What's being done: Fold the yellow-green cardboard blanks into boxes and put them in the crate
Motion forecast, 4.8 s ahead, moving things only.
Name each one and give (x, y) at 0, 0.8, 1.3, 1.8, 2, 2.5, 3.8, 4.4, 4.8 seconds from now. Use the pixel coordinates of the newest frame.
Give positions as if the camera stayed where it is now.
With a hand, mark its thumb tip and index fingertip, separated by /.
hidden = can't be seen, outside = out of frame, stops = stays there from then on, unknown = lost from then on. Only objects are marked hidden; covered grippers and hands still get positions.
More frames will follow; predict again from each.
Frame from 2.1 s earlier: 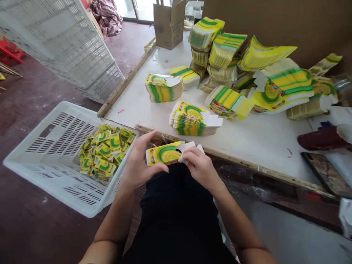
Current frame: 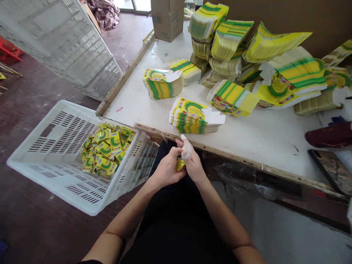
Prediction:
yellow-green cardboard box blank: (181, 161) (177, 154) (109, 140) hidden hidden hidden hidden hidden hidden
yellow-green cardboard box blank: hidden hidden (195, 110) (187, 113) (156, 145) (167, 147) (180, 161) (174, 157) (176, 156)
left hand: (184, 167)/(185, 154) (174, 161)/(177, 146) (131, 145)/(97, 135) (178, 157)/(172, 139) (157, 144)/(167, 134) (162, 155)/(168, 142) (178, 171)/(183, 151) (174, 164)/(174, 150) (175, 164)/(177, 148)
right hand: (180, 151)/(176, 137) (180, 162)/(175, 157) (195, 128)/(195, 116) (201, 124)/(201, 112) (176, 152)/(175, 143) (169, 162)/(173, 150) (183, 154)/(169, 144) (180, 159)/(173, 147) (181, 162)/(175, 159)

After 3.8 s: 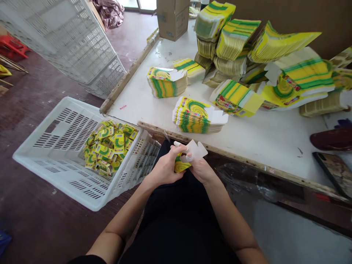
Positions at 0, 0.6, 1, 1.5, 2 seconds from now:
yellow-green cardboard box blank: (183, 160) (177, 156) (179, 154) (109, 141) hidden
yellow-green cardboard box blank: hidden hidden hidden (194, 109) (184, 128)
left hand: (181, 170)/(186, 150) (176, 163)/(176, 149) (177, 163)/(180, 147) (125, 146)/(101, 135) (179, 156)/(173, 135)
right hand: (186, 153)/(172, 143) (183, 158)/(176, 146) (184, 161)/(178, 157) (200, 124)/(202, 108) (195, 134)/(195, 118)

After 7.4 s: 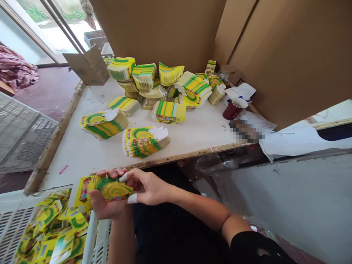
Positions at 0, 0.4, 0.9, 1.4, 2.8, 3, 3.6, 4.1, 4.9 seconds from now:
yellow-green cardboard box blank: (106, 190) (118, 183) (139, 179) (144, 186) (139, 178) (98, 189) hidden hidden hidden
yellow-green cardboard box blank: hidden hidden hidden hidden hidden (142, 134) (132, 145) (120, 187) (135, 182)
left hand: (93, 189)/(110, 176) (116, 192)/(120, 173) (148, 189)/(137, 174) (152, 187)/(138, 175) (145, 184)/(138, 170) (110, 193)/(90, 185) (136, 185)/(130, 170) unknown
right hand: (123, 205)/(117, 182) (138, 182)/(129, 178) (141, 188)/(130, 192) (137, 186)/(127, 179) (143, 184)/(130, 175) (143, 156)/(136, 140) (149, 151)/(139, 141) (131, 201)/(126, 186) (151, 175)/(145, 177)

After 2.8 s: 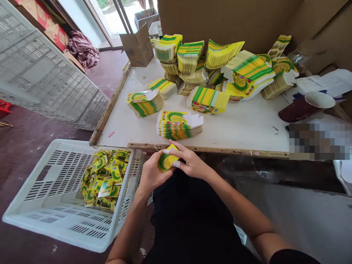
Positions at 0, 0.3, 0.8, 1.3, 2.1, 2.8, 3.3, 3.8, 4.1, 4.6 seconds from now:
yellow-green cardboard box blank: (168, 159) (134, 157) hidden hidden hidden hidden hidden hidden hidden hidden
yellow-green cardboard box blank: hidden (178, 118) (167, 127) (152, 161) (165, 161) (174, 171) (176, 173) (174, 161) (172, 164) (131, 158)
left hand: (171, 166)/(167, 152) (142, 163)/(129, 153) (164, 164)/(160, 149) unknown
right hand: (170, 165)/(161, 154) (174, 140)/(171, 123) (181, 137)/(173, 125) (158, 176)/(156, 162) (179, 160)/(173, 160) (172, 167)/(161, 162) (170, 171)/(162, 156) (176, 162)/(172, 145) (177, 170)/(170, 165) (173, 146)/(170, 128)

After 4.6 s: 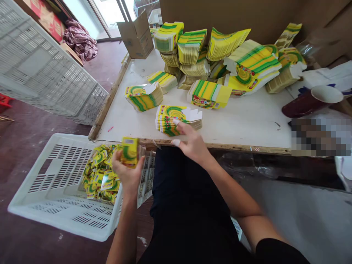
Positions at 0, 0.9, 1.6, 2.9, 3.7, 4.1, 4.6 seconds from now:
yellow-green cardboard box blank: (176, 113) (141, 160) (164, 159) (174, 155) (113, 156) hidden hidden
yellow-green cardboard box blank: hidden hidden hidden hidden (175, 113) (170, 114) (141, 157)
left hand: (143, 157)/(122, 151) (122, 162)/(145, 147) (129, 162)/(155, 152) (173, 165)/(168, 151) (129, 159)/(106, 154) (147, 161)/(141, 154) (141, 149)/(150, 143)
right hand: (172, 141)/(169, 122) (153, 178)/(153, 151) (177, 152)/(178, 159) (178, 157)/(170, 148) (177, 133)/(174, 116) (182, 123)/(178, 111) (155, 174)/(153, 160)

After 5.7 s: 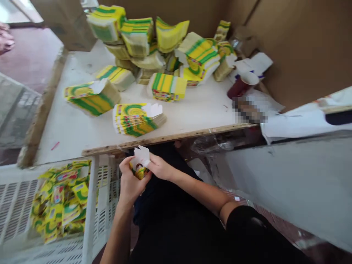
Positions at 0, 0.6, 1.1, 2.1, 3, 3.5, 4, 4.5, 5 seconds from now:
yellow-green cardboard box blank: hidden hidden (137, 111) (127, 113) (122, 160) (137, 161) (135, 163) (139, 162) (62, 175)
left hand: (148, 169)/(133, 158) (146, 170)/(138, 160) (147, 170)/(139, 159) (126, 168)/(117, 158) (105, 165)/(118, 154) (147, 166)/(132, 152) (145, 166)/(134, 153) (142, 167)/(134, 158) (95, 169)/(53, 174)
right hand: (138, 163)/(131, 150) (139, 167)/(127, 158) (146, 165)/(141, 165) (144, 118)/(135, 107) (136, 159)/(134, 159) (137, 158)/(134, 138) (136, 169)/(126, 153) (145, 165)/(138, 163) (135, 136)/(129, 119)

